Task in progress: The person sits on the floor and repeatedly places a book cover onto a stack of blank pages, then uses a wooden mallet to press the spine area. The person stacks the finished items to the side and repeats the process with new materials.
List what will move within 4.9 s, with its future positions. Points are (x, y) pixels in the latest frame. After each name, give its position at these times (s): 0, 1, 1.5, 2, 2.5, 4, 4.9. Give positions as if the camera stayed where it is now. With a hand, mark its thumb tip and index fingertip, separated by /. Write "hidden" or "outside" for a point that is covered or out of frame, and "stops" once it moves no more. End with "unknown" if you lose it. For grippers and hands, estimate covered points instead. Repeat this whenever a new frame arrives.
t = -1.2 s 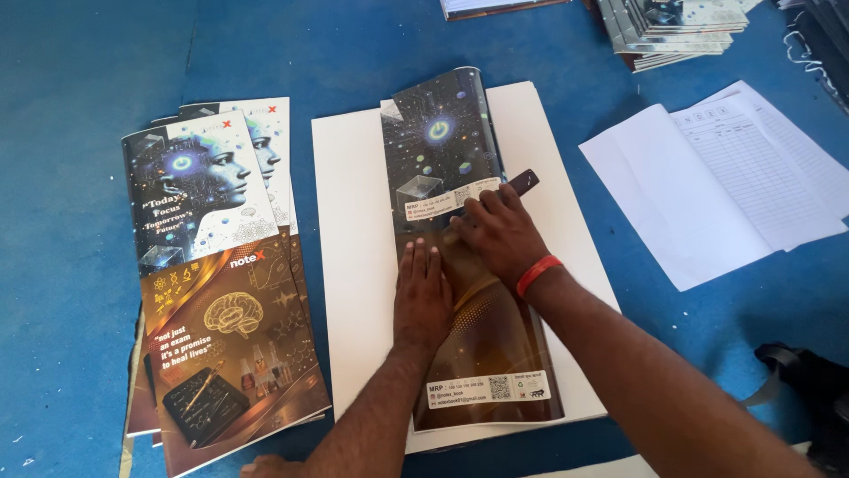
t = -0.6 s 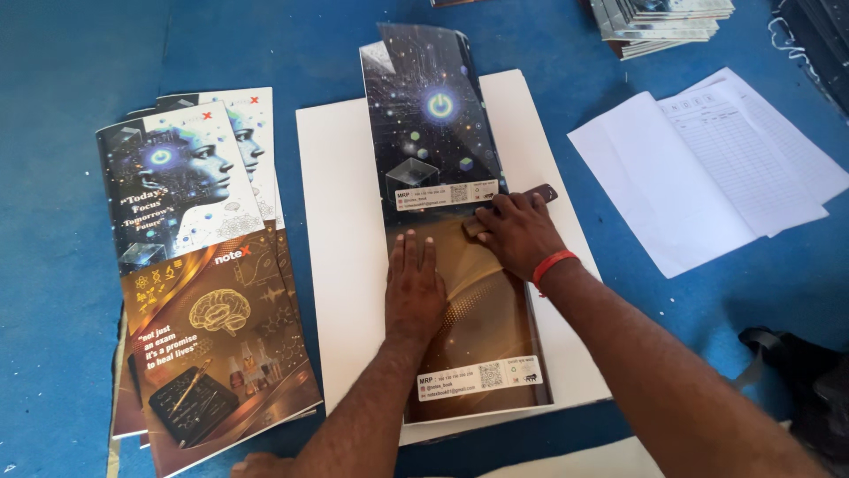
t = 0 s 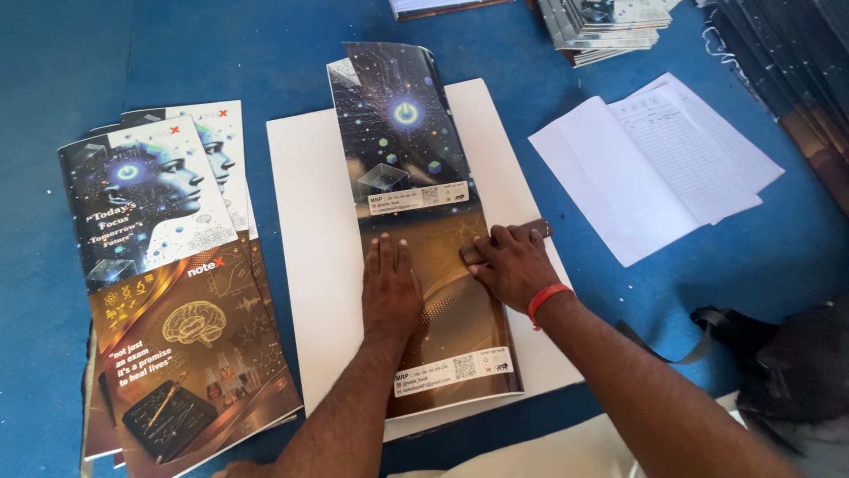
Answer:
dark wooden pressing block: (507, 242) (537, 315) (548, 363) (532, 395) (488, 371) (470, 262) (466, 178)
folded glossy black and gold book cover: (424, 235) (428, 232) (430, 236) (428, 242) (400, 266) stops
left hand: (411, 274)/(400, 241) (415, 274)/(404, 244) (416, 277)/(405, 247) (412, 280)/(402, 249) (383, 311)/(375, 278) (378, 314)/(367, 278) (377, 314)/(369, 278)
right hand: (473, 268)/(480, 241) (497, 341)/(507, 309) (506, 390)/(517, 356) (518, 415)/(506, 394) (487, 408)/(471, 360) (434, 315)/(438, 267) (419, 220)/(436, 181)

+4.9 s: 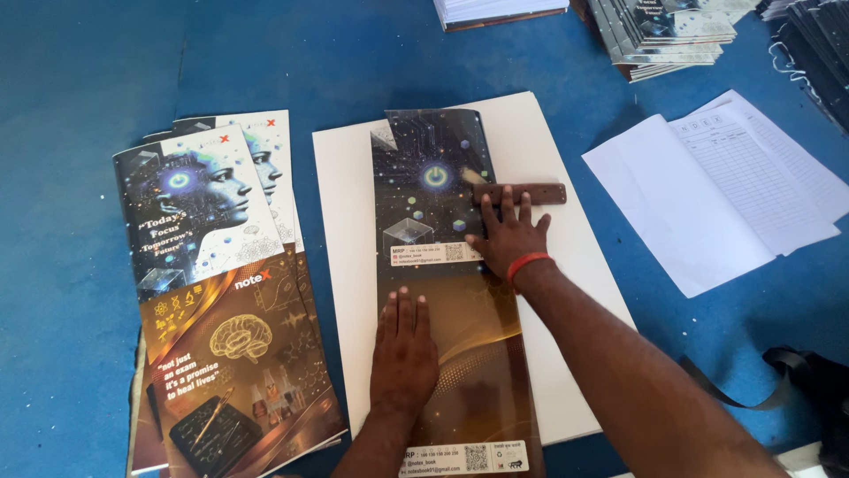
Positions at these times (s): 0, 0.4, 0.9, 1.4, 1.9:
dark wooden pressing block: (520, 194) (518, 165) (514, 135) (531, 126) (572, 171)
right hand: (468, 237)/(487, 196) (464, 201)/(484, 164) (463, 170)/(481, 133) (486, 144)/(498, 116) (572, 191)/(566, 166)

